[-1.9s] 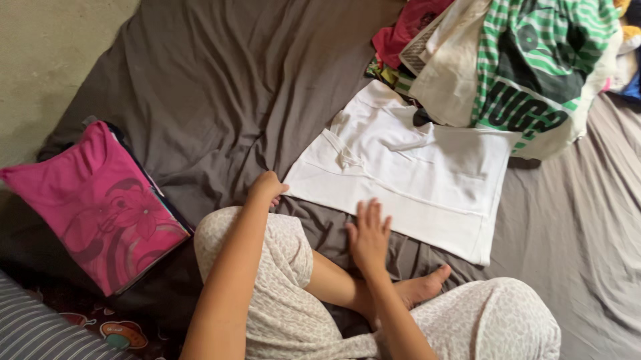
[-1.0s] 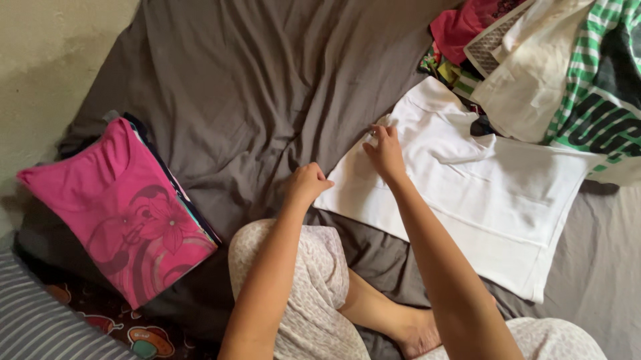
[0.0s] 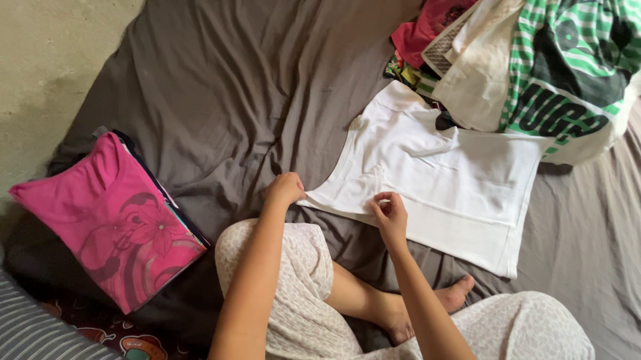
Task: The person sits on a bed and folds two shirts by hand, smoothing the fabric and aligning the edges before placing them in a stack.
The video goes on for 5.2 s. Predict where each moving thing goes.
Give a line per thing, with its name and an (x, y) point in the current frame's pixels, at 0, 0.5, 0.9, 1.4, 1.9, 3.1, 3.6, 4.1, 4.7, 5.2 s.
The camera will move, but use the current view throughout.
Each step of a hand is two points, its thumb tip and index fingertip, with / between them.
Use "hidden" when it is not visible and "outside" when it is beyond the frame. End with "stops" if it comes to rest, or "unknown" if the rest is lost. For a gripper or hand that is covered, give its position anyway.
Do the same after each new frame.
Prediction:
left hand: (300, 197)/(300, 191) (299, 196)/(292, 188) (298, 195)/(291, 187) (296, 192)/(290, 186) (339, 198)/(344, 183) (346, 264)/(356, 210) (344, 266)/(355, 211) (342, 266)/(345, 218) (347, 263)/(347, 220) (337, 245)/(314, 201)
right hand: (373, 203)/(378, 200) (369, 207)/(379, 198) (372, 208)/(380, 200) (370, 211)/(382, 204) (370, 213)/(380, 209) (383, 167)/(384, 168) (374, 167)/(381, 169) (342, 203)/(350, 177) stops

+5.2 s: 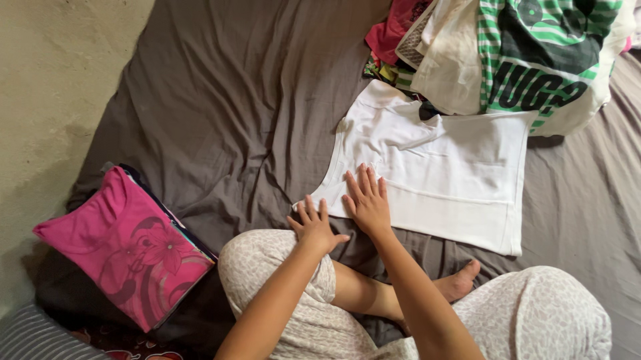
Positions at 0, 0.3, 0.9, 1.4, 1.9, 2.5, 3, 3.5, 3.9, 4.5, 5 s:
white T-shirt: (429, 172) (429, 172) (429, 172) (429, 172) (429, 172) (429, 172) (429, 172) (429, 172) (423, 163) (415, 162) (417, 161)
left hand: (347, 239)/(320, 199) (336, 217)/(295, 190) (361, 238)/(357, 199) (358, 237)/(357, 201) (358, 244)/(359, 205) (358, 245)/(358, 206) (360, 237)/(357, 205) (341, 166)/(335, 158) (344, 139)/(336, 126) (342, 124)/(336, 125) (350, 134)/(338, 126)
right hand: (345, 196)/(350, 172) (346, 194)/(350, 171) (401, 219)/(407, 192) (479, 212)/(502, 193) (463, 209)/(493, 189) (427, 218)/(445, 193) (417, 219)/(431, 193) (409, 225)/(417, 197) (420, 166)/(420, 154) (378, 107)/(391, 93) (384, 90)/(391, 76)

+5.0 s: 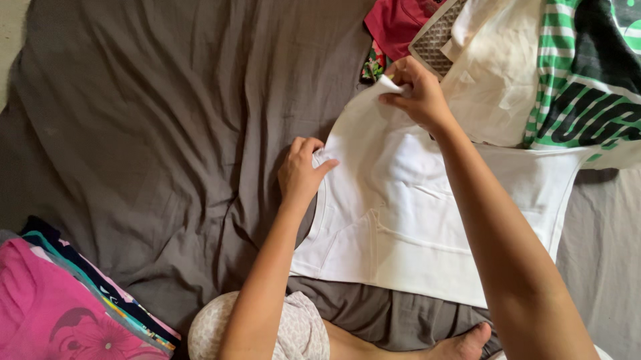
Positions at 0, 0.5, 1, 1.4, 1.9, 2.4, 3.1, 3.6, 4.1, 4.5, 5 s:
white T-shirt: (426, 208) (426, 212) (418, 210) (425, 223) (415, 230) (420, 218) (431, 226) (420, 219) (422, 209) (423, 207) (427, 219)
left hand: (336, 162)/(320, 150) (319, 156)/(310, 149) (313, 165)/(307, 154) (304, 159)/(304, 154) (304, 155)/(302, 152) (359, 190)/(357, 176) (378, 209)/(381, 203) (368, 208)/(361, 208) (430, 226)/(432, 192) (429, 223)/(430, 190) (382, 221)/(384, 199)
right hand: (382, 98)/(392, 77) (392, 106)/(410, 91) (390, 123)/(406, 107) (370, 246)/(363, 244) (450, 222)/(442, 199) (553, 158)/(576, 143) (555, 207)/(576, 193) (538, 221)/(551, 205) (520, 177)/(534, 176) (537, 173)/(543, 178) (530, 250)/(545, 237)

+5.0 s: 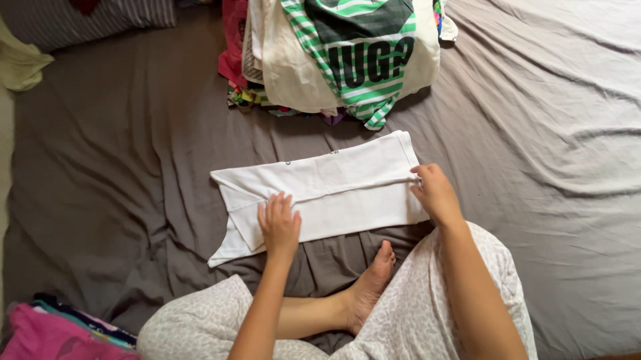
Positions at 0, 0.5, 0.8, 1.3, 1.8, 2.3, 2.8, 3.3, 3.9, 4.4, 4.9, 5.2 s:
left hand: (299, 214)/(290, 196) (275, 213)/(277, 206) (270, 217)/(272, 210) (306, 222)/(300, 201) (310, 222)/(301, 201) (294, 214)/(293, 202) (306, 203)/(296, 193) (328, 193)/(318, 170) stops
right hand: (411, 183)/(414, 169) (412, 182)/(410, 179) (414, 185)/(415, 181) (400, 181)/(406, 177) (403, 179)/(407, 173) (395, 191)/(394, 176) (400, 185)/(401, 182) (330, 186)/(331, 163) (389, 151)/(404, 128) (392, 141)/(402, 143) (411, 132)/(418, 140) (387, 147)/(395, 142)

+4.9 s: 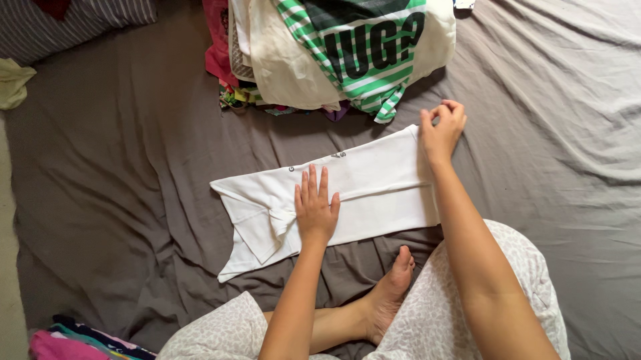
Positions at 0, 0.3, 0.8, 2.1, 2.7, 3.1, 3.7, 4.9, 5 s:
white T-shirt: (329, 201) (328, 200) (328, 201) (324, 214) (327, 211) (327, 216) (332, 233) (342, 233) (342, 233)
left hand: (338, 194)/(324, 167) (337, 194)/(322, 168) (336, 195)/(321, 169) (275, 294)/(250, 255) (266, 254)/(255, 235) (262, 271)/(257, 244) (288, 307)/(265, 270) (295, 271)/(272, 244) (296, 272)/(274, 244)
right hand: (422, 113)/(430, 120) (396, 132)/(404, 126) (397, 133)/(401, 124) (417, 183)/(438, 181) (417, 186)/(435, 185) (425, 186)/(439, 180) (420, 195)/(444, 180) (372, 205)/(375, 175) (353, 219)/(350, 190)

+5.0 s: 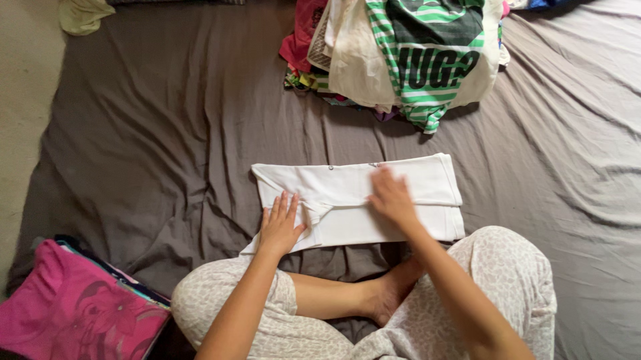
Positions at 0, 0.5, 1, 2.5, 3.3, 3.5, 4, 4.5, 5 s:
white T-shirt: (356, 205) (356, 205) (356, 205) (346, 197) (351, 210) (349, 209) (346, 209) (342, 207) (347, 211)
left hand: (305, 226)/(295, 194) (304, 227)/(293, 195) (302, 226)/(294, 196) (270, 199)/(251, 191) (255, 174)/(256, 171) (254, 172)/(255, 167) (254, 171)/(255, 166) (313, 195)/(307, 169) (315, 198)/(310, 172)
right hand: (369, 196)/(374, 171) (407, 173)/(418, 151) (399, 190)/(412, 169) (295, 232)/(293, 204) (313, 185)/(319, 191) (317, 185)/(327, 191) (320, 181)/(331, 193) (321, 214)/(325, 207) (310, 227)/(312, 221)

